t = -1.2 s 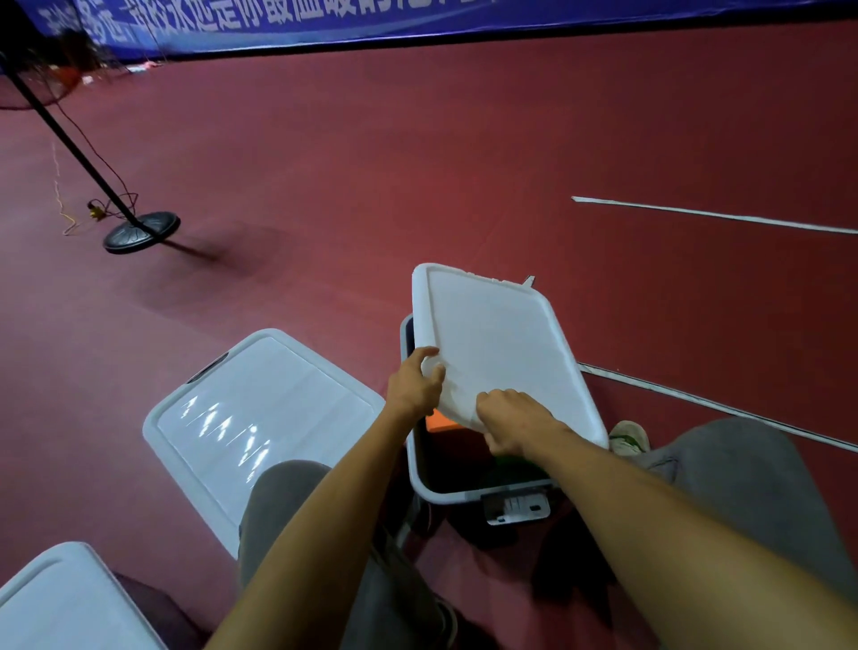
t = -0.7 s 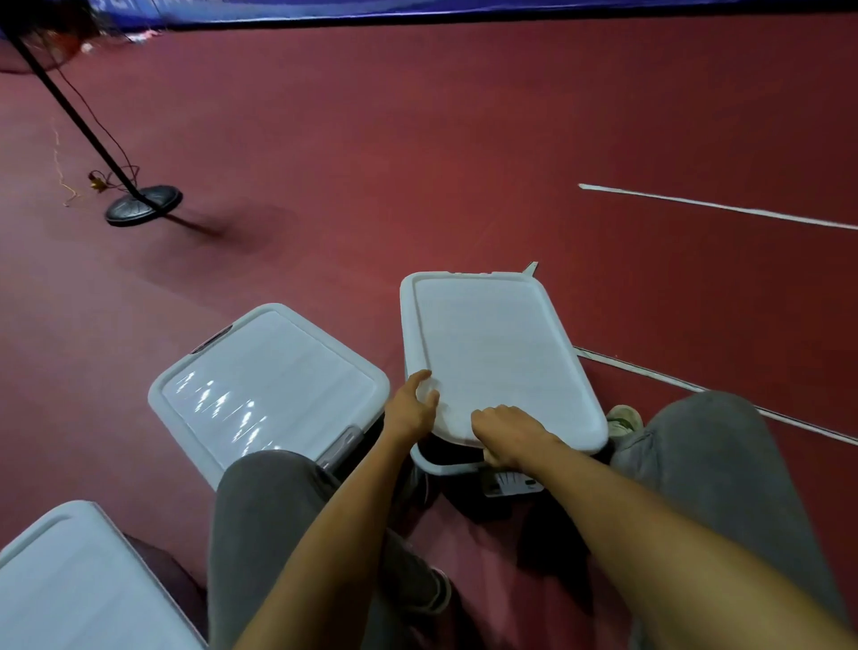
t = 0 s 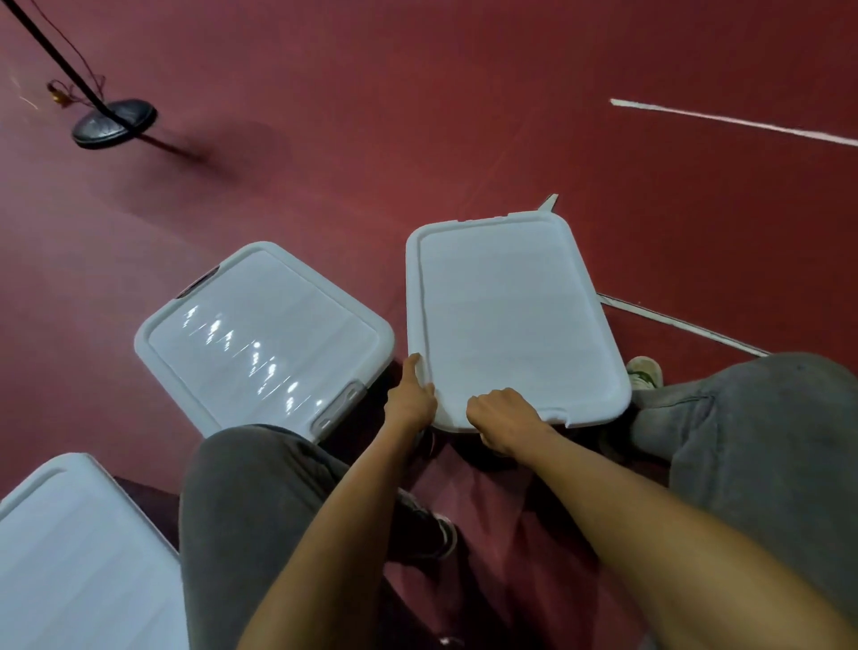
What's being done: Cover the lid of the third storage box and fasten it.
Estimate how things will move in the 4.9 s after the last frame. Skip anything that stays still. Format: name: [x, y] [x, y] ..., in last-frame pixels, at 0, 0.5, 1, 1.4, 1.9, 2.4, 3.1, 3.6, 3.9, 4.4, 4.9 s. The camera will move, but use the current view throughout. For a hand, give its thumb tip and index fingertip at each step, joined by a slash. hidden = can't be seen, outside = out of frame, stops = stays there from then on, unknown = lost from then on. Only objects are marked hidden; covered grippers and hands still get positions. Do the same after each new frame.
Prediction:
left hand: [431, 382]/[416, 355] [428, 394]/[420, 366] [425, 392]/[421, 369] [429, 393]/[418, 361] [506, 421]/[506, 385] [501, 438]/[523, 388] [506, 417]/[508, 396] [504, 414]/[503, 392] [503, 416]/[505, 395] [493, 378]/[501, 358] [483, 321]/[484, 301]
right hand: [495, 416]/[486, 415] [474, 422]/[484, 401] [471, 426]/[476, 371] [472, 428]/[476, 371] [512, 429]/[526, 413] [530, 408]/[536, 431] [539, 403]/[540, 414] [532, 394]/[537, 404] [517, 386]/[519, 390] [507, 366]/[502, 376] [498, 315]/[510, 310]

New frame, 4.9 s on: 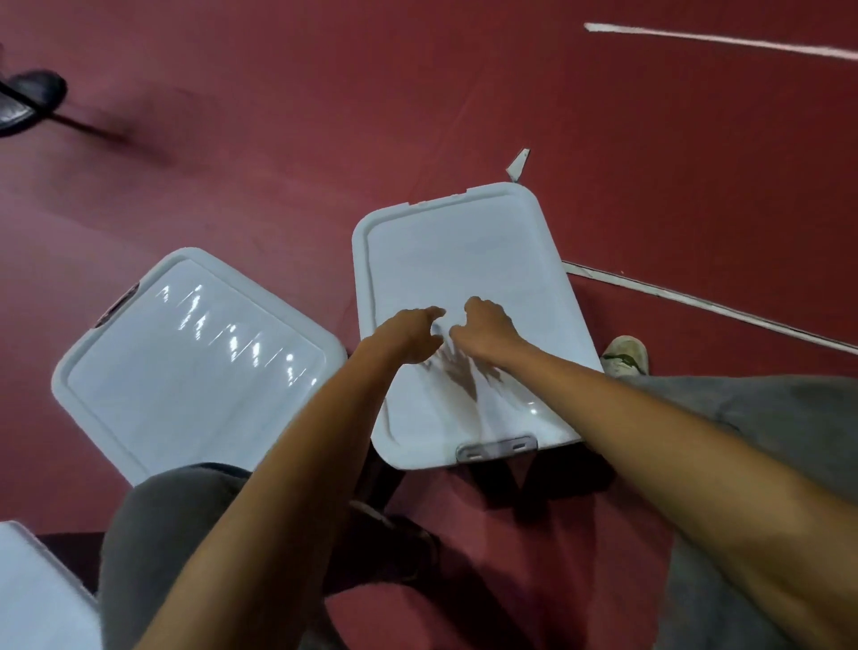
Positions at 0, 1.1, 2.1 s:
left hand: [439, 334]/[440, 307] [427, 206]/[409, 189] [436, 211]/[419, 194]
right hand: [454, 329]/[469, 319] [424, 197]/[444, 203] [433, 199]/[446, 195]

